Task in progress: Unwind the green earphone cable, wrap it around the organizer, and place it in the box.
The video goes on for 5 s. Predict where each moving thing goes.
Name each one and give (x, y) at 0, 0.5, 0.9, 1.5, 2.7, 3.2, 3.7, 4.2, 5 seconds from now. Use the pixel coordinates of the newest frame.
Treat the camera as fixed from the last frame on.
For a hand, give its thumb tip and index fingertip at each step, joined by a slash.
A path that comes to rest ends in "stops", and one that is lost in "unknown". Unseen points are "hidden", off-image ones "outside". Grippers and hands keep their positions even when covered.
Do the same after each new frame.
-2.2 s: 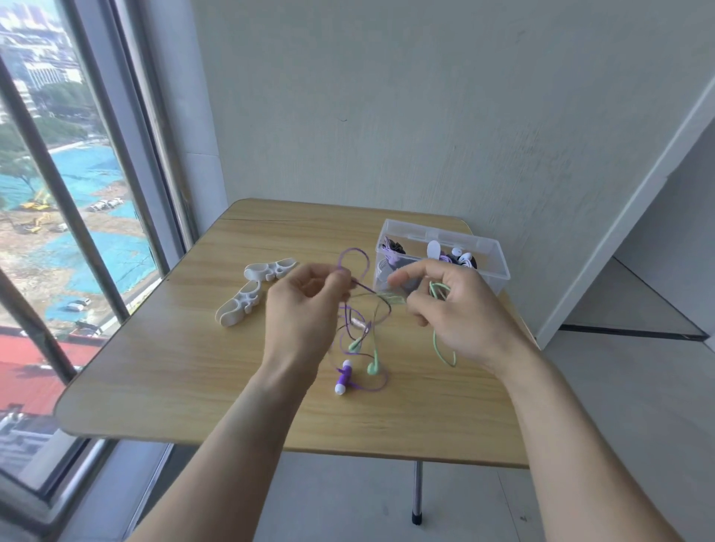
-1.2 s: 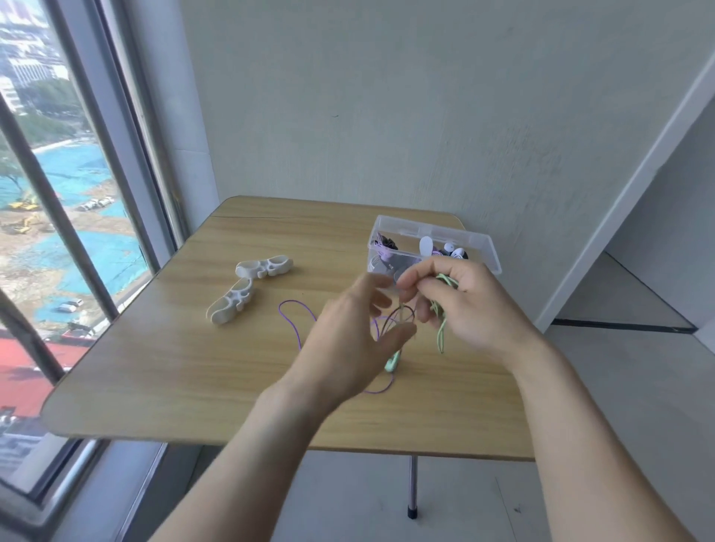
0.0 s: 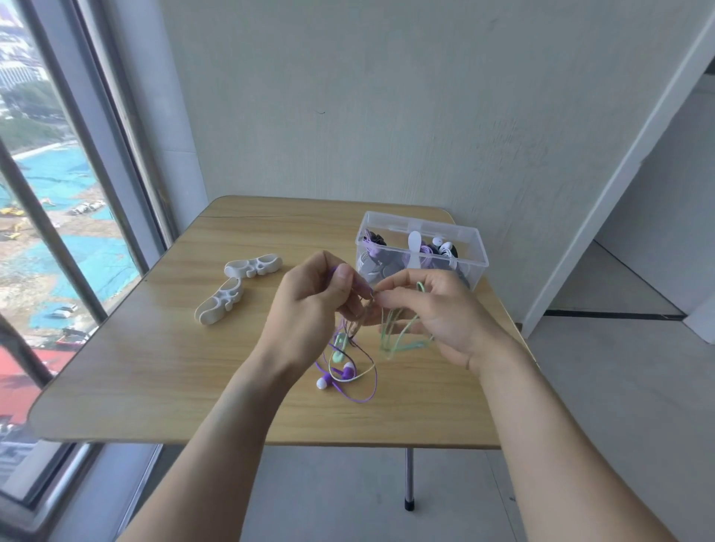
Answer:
purple earphones: (349, 363) (347, 364) (342, 362) (330, 346) (325, 339) (330, 341) (330, 340) (324, 343) (315, 345)
green earphones: (397, 324) (381, 346) (380, 353) (362, 339) (376, 360) (380, 364) (377, 364) (382, 374) (420, 369)
left hand: (341, 271)/(355, 289) (339, 266)/(343, 282) (336, 266)/(342, 277) (297, 262)/(310, 275) (329, 266)/(319, 280) (334, 277)/(325, 282) (332, 270)/(319, 284) (312, 264)/(309, 282) (165, 250)/(148, 258)
right hand: (376, 300)/(374, 296) (358, 318)/(352, 305) (341, 333)/(344, 319) (347, 293)/(341, 290) (360, 314)/(347, 287) (346, 303)/(343, 301) (338, 302)/(345, 301) (338, 333)/(343, 336) (403, 308)/(403, 315)

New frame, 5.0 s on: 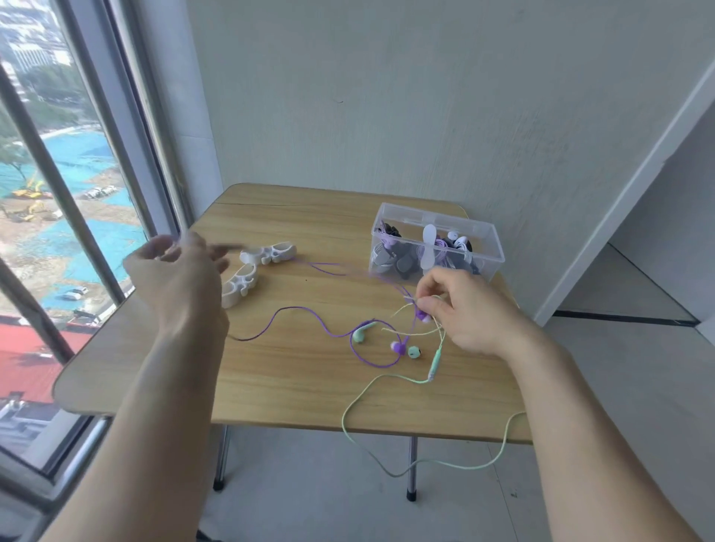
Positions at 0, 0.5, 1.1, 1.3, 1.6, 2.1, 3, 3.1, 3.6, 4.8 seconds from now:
purple earphones: (330, 332) (403, 328) (375, 346) (373, 341) (362, 328) (367, 326) (373, 300) (380, 291) (352, 333) (371, 296)
green earphones: (433, 360) (428, 360) (394, 377) (395, 364) (398, 367) (386, 373) (379, 358) (384, 351) (374, 345) (374, 350)
left hand: (187, 232)/(171, 239) (384, 303)/(391, 297) (364, 275)/(368, 284) (357, 270)/(362, 279) (343, 256)/(350, 267) (361, 261)/(363, 274) (333, 237)/(337, 238) (349, 249)/(346, 251) (375, 276)/(375, 288) (362, 298)/(371, 296)
right hand: (419, 299)/(419, 306) (400, 295)/(397, 292) (358, 325)/(374, 306) (369, 310)/(360, 305) (374, 329)/(369, 330) (371, 318)/(370, 306) (385, 298)/(380, 292) (389, 296)/(386, 285) (387, 286)/(384, 282) (385, 292)/(382, 299)

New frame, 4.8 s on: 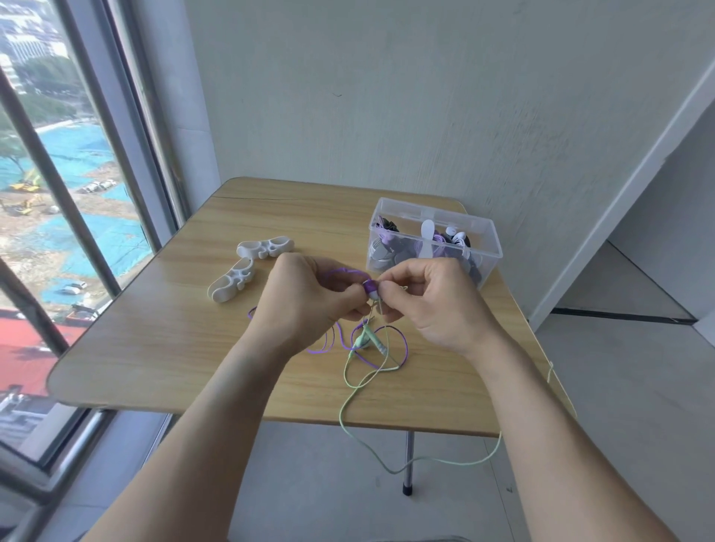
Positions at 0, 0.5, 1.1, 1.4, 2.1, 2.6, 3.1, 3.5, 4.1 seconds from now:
purple earphones: (366, 291) (369, 293) (365, 286) (355, 293) (336, 303) (302, 315) (335, 302) (383, 286) (357, 280)
green earphones: (370, 344) (371, 340) (370, 342) (368, 342) (367, 347) (384, 355) (442, 346) (437, 357) (461, 358)
left hand: (357, 292)/(367, 291) (362, 297)/(363, 294) (347, 244)/(367, 276) (326, 247)/(359, 278) (323, 249)/(329, 285) (302, 234)/(300, 253) (264, 250)/(256, 232) (358, 294)/(357, 249) (329, 248)/(343, 260)
right hand: (381, 287)/(378, 294) (379, 286)/(373, 285) (365, 303)/(368, 269) (364, 317)/(365, 288) (369, 300)/(360, 309) (370, 315)/(363, 328) (450, 283)/(459, 264) (463, 328)/(445, 304) (452, 347)/(445, 285)

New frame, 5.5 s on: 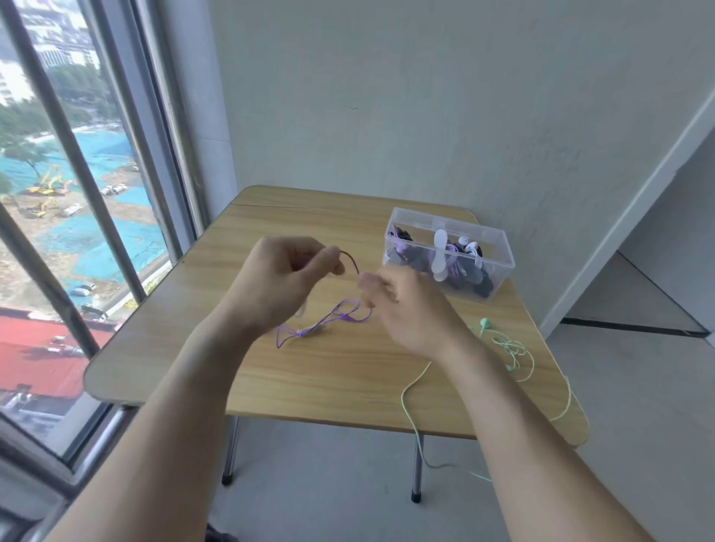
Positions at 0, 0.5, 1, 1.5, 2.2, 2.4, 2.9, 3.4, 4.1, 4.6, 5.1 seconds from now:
purple earphones: (335, 313) (381, 298) (394, 296) (383, 320) (332, 309) (325, 328) (367, 289) (338, 310) (342, 292) (358, 313) (308, 307)
left hand: (335, 250)/(338, 276) (362, 261)/(361, 271) (375, 307)/(378, 341) (364, 269)/(363, 308) (295, 234)/(306, 229) (324, 289)/(342, 290) (346, 294)/(352, 310) (342, 282)/(352, 267) (300, 254)/(319, 243) (355, 296)/(356, 328) (302, 279)/(320, 266)
right hand: (360, 277)/(364, 307) (399, 241)/(378, 250) (450, 236)/(441, 245) (386, 285)/(382, 247) (343, 319)/(348, 339) (329, 330)/(336, 352) (386, 279)/(393, 292) (336, 330)/(373, 361) (361, 304)/(367, 328) (371, 284)/(390, 294) (312, 335)/(314, 359)

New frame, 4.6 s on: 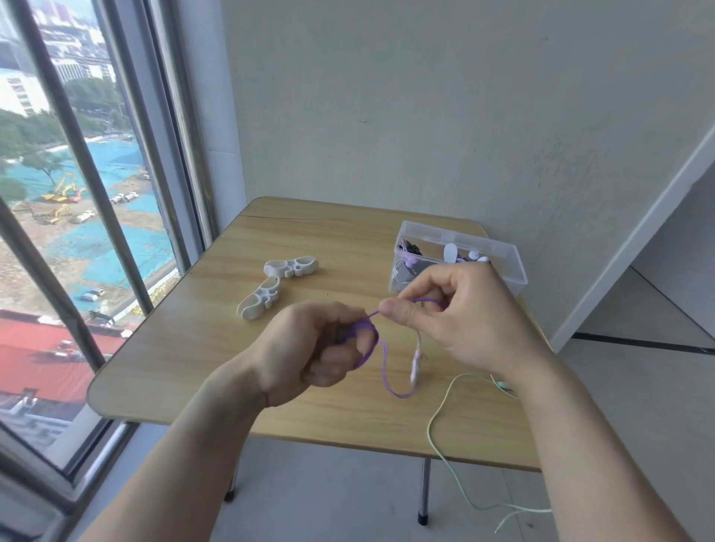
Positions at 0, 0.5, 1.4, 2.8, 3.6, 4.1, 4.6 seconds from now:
purple earphones: (369, 333) (317, 325) (328, 304) (364, 327) (330, 290) (333, 292) (293, 284)
left hand: (365, 315)/(366, 349) (311, 295)/(329, 282) (316, 284)/(326, 264) (366, 289)/(345, 351) (330, 273)/(339, 266) (312, 269)/(304, 291) (291, 276)/(304, 268)
right hand: (382, 303)/(401, 313) (321, 355)/(322, 379) (341, 333)/(351, 372) (370, 309)/(385, 322) (346, 315)/(329, 317) (388, 298)/(390, 319) (361, 324)/(354, 331)

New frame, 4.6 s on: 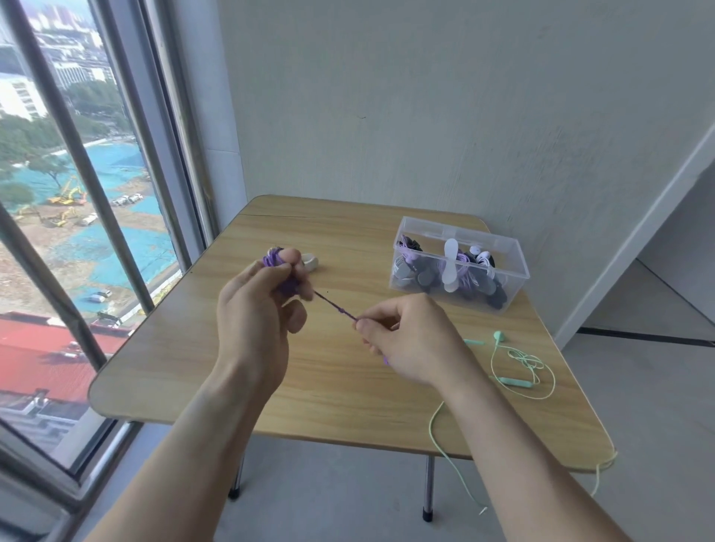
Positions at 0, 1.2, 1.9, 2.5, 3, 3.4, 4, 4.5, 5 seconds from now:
purple earphones: (290, 282) (330, 293) (341, 287) (337, 290) (342, 306) (329, 296) (336, 305) (335, 297) (325, 295)
left hand: (288, 273)/(301, 266) (358, 304)/(345, 316) (354, 291)/(354, 294) (363, 291)/(348, 297) (359, 312)/(353, 326) (351, 304)/(353, 318) (359, 316)/(360, 328) (354, 305)/(363, 323) (343, 298)/(352, 318)
right hand: (360, 321)/(353, 328) (361, 326)/(356, 319) (359, 303)/(361, 304) (363, 305)/(369, 307) (367, 324)/(372, 327) (366, 316)/(365, 312) (366, 325)/(374, 325) (367, 311)/(370, 314) (355, 304)/(354, 304)

